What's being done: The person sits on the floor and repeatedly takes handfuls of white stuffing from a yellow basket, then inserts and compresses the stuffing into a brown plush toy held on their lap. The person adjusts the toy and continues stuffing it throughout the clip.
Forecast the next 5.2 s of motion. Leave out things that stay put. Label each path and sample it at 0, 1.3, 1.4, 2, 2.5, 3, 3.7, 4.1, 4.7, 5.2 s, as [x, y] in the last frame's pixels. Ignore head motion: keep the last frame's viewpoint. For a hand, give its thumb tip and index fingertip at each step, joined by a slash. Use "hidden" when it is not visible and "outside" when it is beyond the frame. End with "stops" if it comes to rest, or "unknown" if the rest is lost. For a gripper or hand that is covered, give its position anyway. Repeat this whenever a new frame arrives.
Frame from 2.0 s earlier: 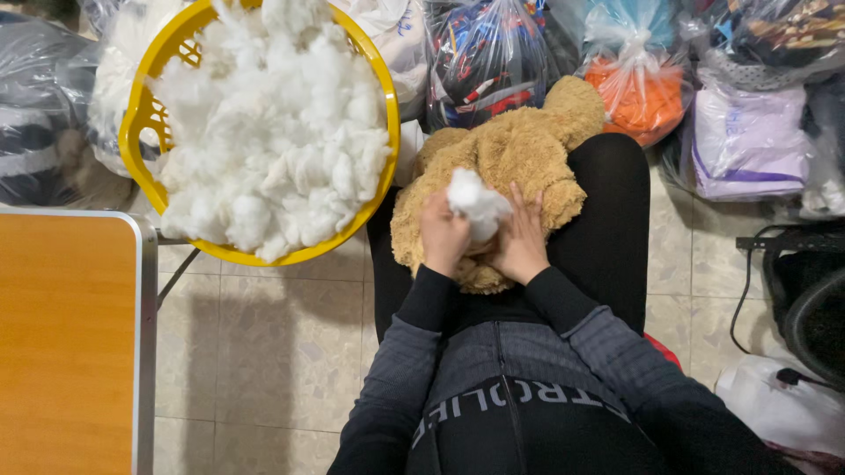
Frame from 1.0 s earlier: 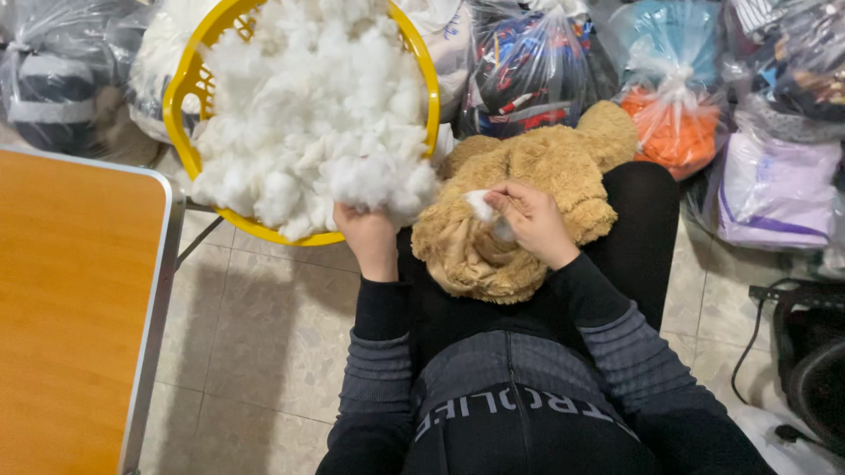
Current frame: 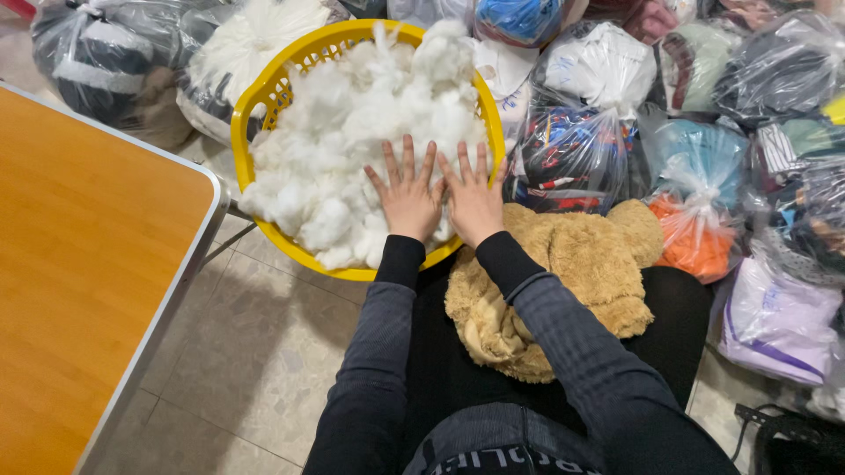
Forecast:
brown plush toy: [554, 284] [554, 284] [561, 282] [562, 277] [562, 278] [566, 282] [578, 287] [581, 282] [579, 286] [569, 291]
large wad of off-white stuffing: hidden [547, 316] [547, 316] hidden hidden [556, 327] [579, 339] [581, 333] [570, 337] [537, 314]
left hand: [445, 178]/[433, 143] [500, 272]/[500, 267] [524, 307]/[516, 303] [530, 326]/[517, 323] [523, 325]/[513, 323] [512, 318]/[504, 319] [560, 355]/[562, 302] [558, 330]/[555, 311] [575, 350]/[566, 307] [531, 300]/[522, 288]
right hand: [452, 194]/[442, 155] [575, 300]/[576, 294] [567, 316]/[571, 313] [541, 323]/[540, 317] [526, 324]/[538, 324] [553, 330]/[563, 326] [580, 344]/[576, 335] [586, 356]/[594, 305] [577, 336]/[576, 317] [566, 306]/[576, 286]

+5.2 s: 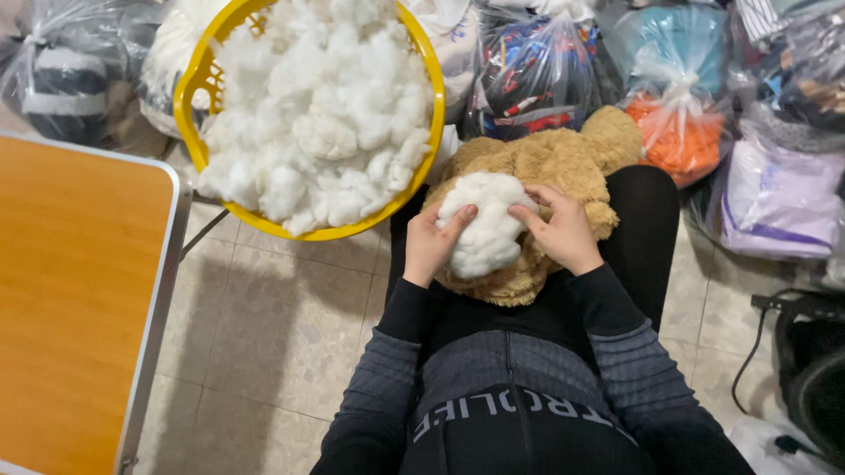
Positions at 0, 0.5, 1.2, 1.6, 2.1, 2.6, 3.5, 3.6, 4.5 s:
brown plush toy: [535, 185] [535, 185] [535, 185] [535, 185] [535, 185] [532, 194] [546, 185] [551, 188] [598, 136]
large wad of off-white stuffing: [483, 224] [391, 140] [370, 99] [371, 87] [385, 83] stops
left hand: [473, 211]/[467, 204] [372, 143]/[347, 127] [374, 117]/[366, 93] [362, 97]/[355, 74] [351, 137]/[350, 119] [508, 255]/[510, 231] [504, 276]/[506, 247] [501, 285]/[493, 227] [488, 230]/[474, 195]
right hand: [511, 210]/[519, 190] [429, 138]/[438, 103] [387, 147]/[385, 115] [389, 136]/[385, 104] [448, 161]/[447, 134] [521, 256]/[523, 242] [538, 265]/[516, 251] [527, 271]/[526, 235] [575, 201]/[534, 151]

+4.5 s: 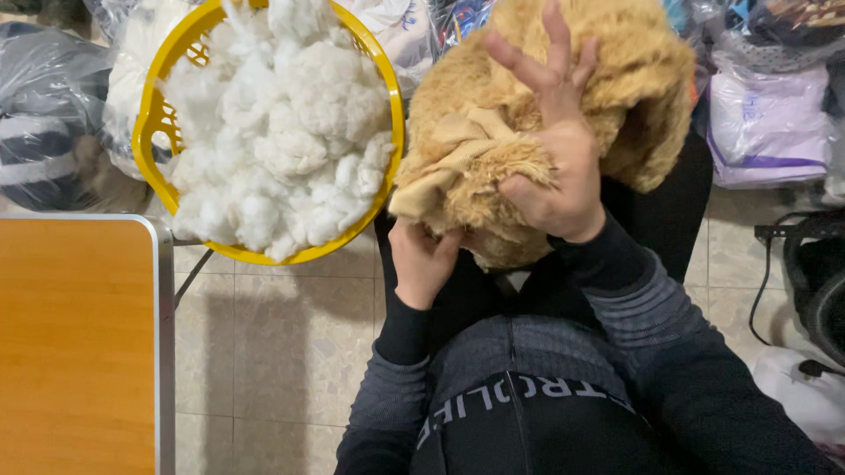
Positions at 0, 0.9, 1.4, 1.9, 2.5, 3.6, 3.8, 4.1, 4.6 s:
brown plush toy: [541, 112] [516, 143] [499, 130] [493, 136] [489, 134] [484, 151] stops
left hand: [455, 223]/[435, 190] [406, 293]/[412, 266] [421, 264]/[427, 249] [431, 258]/[422, 250] [438, 185]/[444, 143] [465, 173]/[457, 167] [454, 177]/[449, 164] [478, 183]/[457, 152] [452, 174]/[445, 133]
right hand: [506, 187]/[468, 142] [505, 289]/[516, 235] [492, 223]/[510, 172] [519, 188]/[523, 157] [492, 175]/[507, 155] [532, 151]/[537, 122] [518, 177]/[522, 146] [530, 172]/[546, 145] [544, 173]/[529, 118]

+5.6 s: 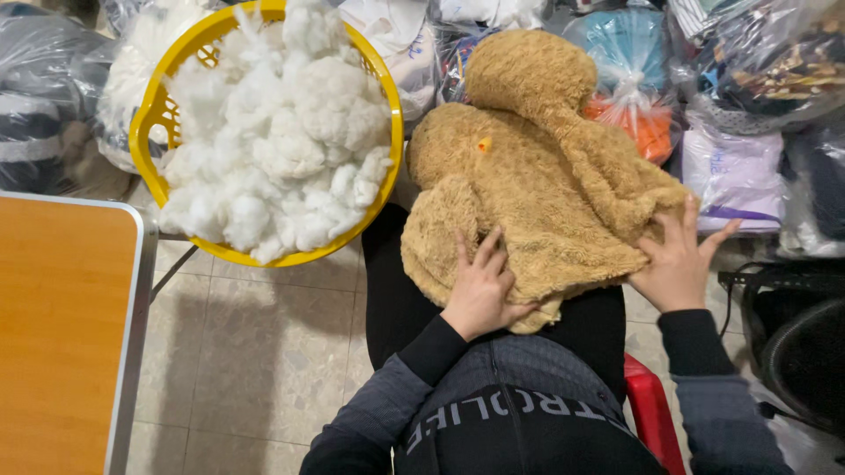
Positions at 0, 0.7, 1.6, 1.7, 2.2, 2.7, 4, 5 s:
brown plush toy: [528, 191] [511, 211] [494, 208] [496, 211] [496, 215] [489, 215] [493, 207] [504, 210]
left hand: [536, 305]/[503, 284] [404, 312]/[388, 304] [479, 184]/[465, 197] [477, 183]/[464, 185] [467, 218]/[471, 187] [467, 185]/[459, 175] [473, 204]/[472, 185] [514, 200]/[522, 169]
right hand: [622, 262]/[633, 249] [625, 213]/[617, 208] [521, 213]/[514, 205] [518, 206]/[515, 206] [561, 221]/[554, 220] [513, 209]/[518, 195] [485, 263]/[484, 252] [528, 258]/[532, 216]

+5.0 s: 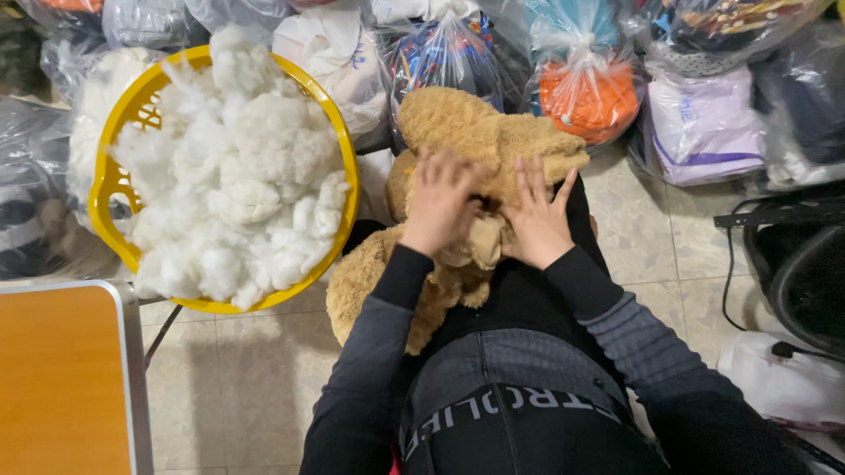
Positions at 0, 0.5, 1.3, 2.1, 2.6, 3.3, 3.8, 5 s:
brown plush toy: [469, 211] [456, 215] [452, 211] [447, 231] [447, 226] [453, 236] [456, 223] [451, 218]
left hand: [474, 201]/[476, 169] [499, 276]/[481, 258] [453, 231]/[439, 210] [445, 258]/[441, 240] [460, 278]/[440, 255] [446, 276]/[424, 236] [466, 256]/[461, 238] [451, 229]/[440, 203]
right hand: [504, 254]/[500, 210] [489, 199]/[495, 187] [470, 179]/[476, 162] [465, 188]/[455, 198] [448, 266]/[452, 265] [507, 281]/[488, 266] [515, 250]/[491, 210] [500, 264]/[505, 247]

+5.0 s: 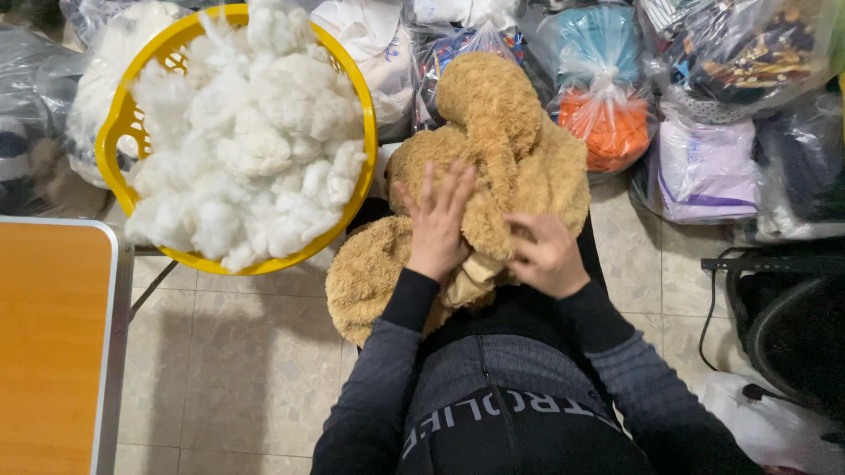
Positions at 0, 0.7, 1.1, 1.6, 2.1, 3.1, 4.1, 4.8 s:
brown plush toy: [469, 205] [475, 199] [475, 193] [468, 195] [469, 198] [468, 220] stops
left hand: [466, 216]/[460, 188] [474, 171]/[471, 151] [518, 186]/[492, 135] [491, 148]/[483, 150] [506, 165]/[482, 138] [513, 220]/[484, 189] [491, 229]/[482, 238] [457, 166]/[454, 146]
right hand: [510, 256]/[518, 239] [524, 192]/[527, 139] [551, 158]/[529, 149] [507, 183]/[524, 147] [528, 139]/[523, 113] [529, 179]/[519, 172] [523, 164]/[543, 171] [536, 147]/[524, 118]

